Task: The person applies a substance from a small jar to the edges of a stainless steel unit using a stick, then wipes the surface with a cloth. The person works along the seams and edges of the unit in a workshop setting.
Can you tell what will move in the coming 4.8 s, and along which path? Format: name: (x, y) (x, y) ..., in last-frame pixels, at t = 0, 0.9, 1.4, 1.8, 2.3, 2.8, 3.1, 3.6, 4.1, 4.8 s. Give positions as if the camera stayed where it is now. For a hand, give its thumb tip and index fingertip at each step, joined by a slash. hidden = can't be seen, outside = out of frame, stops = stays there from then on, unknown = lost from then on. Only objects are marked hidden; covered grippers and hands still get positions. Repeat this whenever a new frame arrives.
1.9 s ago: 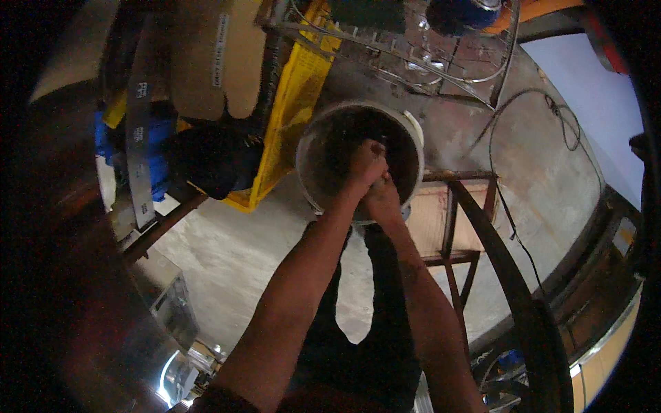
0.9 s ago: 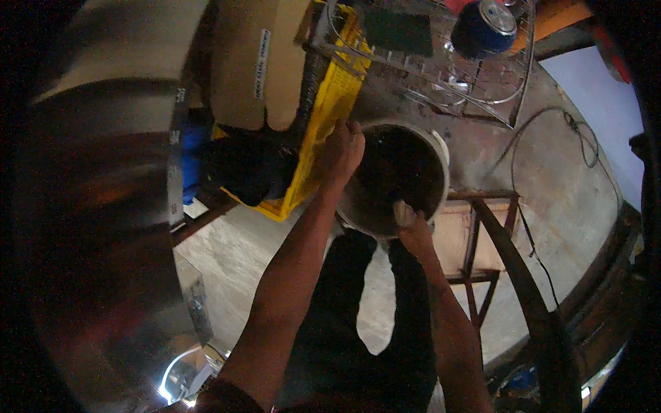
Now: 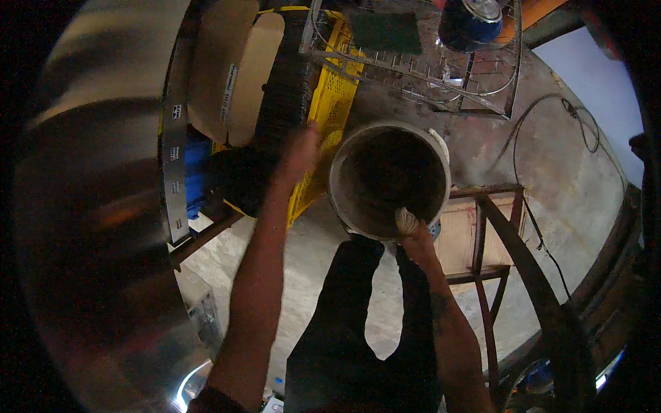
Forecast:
large beige rag: (407, 222) (412, 215) (410, 213) (410, 218) (422, 199) (414, 216) (412, 214) (401, 209) (406, 216) (397, 209)
left hand: (317, 128)/(319, 145) (271, 58)/(271, 65) (342, 119)/(340, 128) (430, 194)/(443, 191) (412, 163)/(413, 160) (429, 171)/(435, 191) (435, 179)/(430, 199) (399, 157)/(403, 186) (417, 175)/(418, 189) (392, 162)/(401, 171)
right hand: (395, 236)/(405, 219) (398, 229)/(408, 216) (400, 230)/(402, 235) (402, 228)/(399, 236) (401, 207)/(412, 197) (408, 217)/(398, 204) (395, 224)/(397, 225) (385, 210)/(396, 194) (384, 220)/(382, 221) (383, 220)/(392, 199)

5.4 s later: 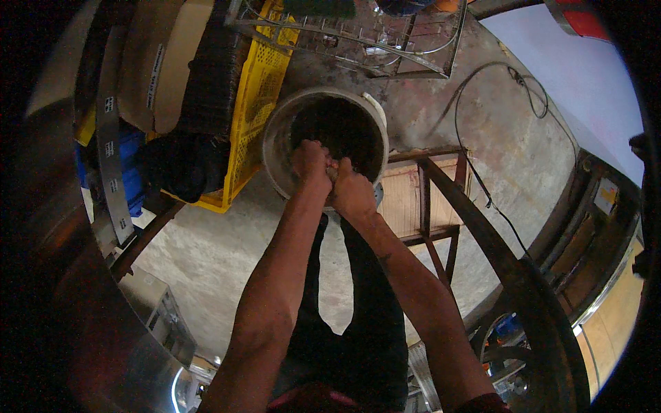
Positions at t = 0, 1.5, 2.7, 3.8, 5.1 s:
large beige rag: (332, 170) (339, 175) (307, 204) (307, 268) hidden
left hand: (311, 141)/(320, 142) (322, 141)/(327, 135) (301, 179)/(304, 176) (286, 244)/(300, 235) unknown
right hand: (327, 183)/(342, 166) (325, 190)/(342, 168) (328, 167)/(334, 152) (334, 160)/(339, 149) (348, 145)/(344, 148)

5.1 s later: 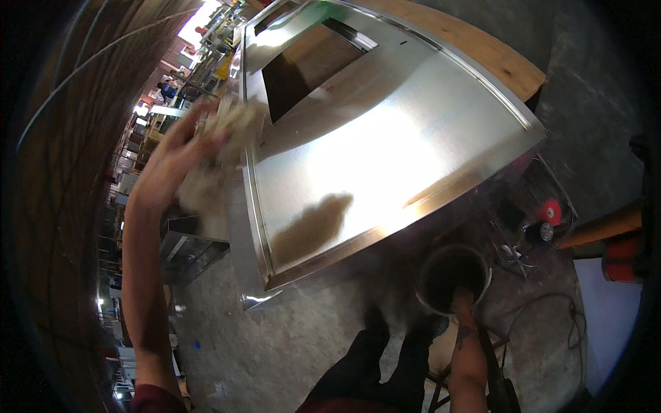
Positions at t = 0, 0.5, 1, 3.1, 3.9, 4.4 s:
large beige rag: (222, 150) (275, 131) stops
small off-white cloth: hidden hidden hidden hidden (227, 352) (195, 343)
left hand: (223, 133)/(213, 111) (249, 114)/(246, 101) (468, 307)/(450, 285) (424, 342)/(423, 328) (220, 355)/(226, 353) (182, 339)/(185, 335)
right hand: (458, 288)/(454, 288) (463, 284)/(458, 290) (463, 278)/(462, 280) (470, 302)/(474, 299) (230, 349)/(239, 352) (200, 344)/(202, 332)

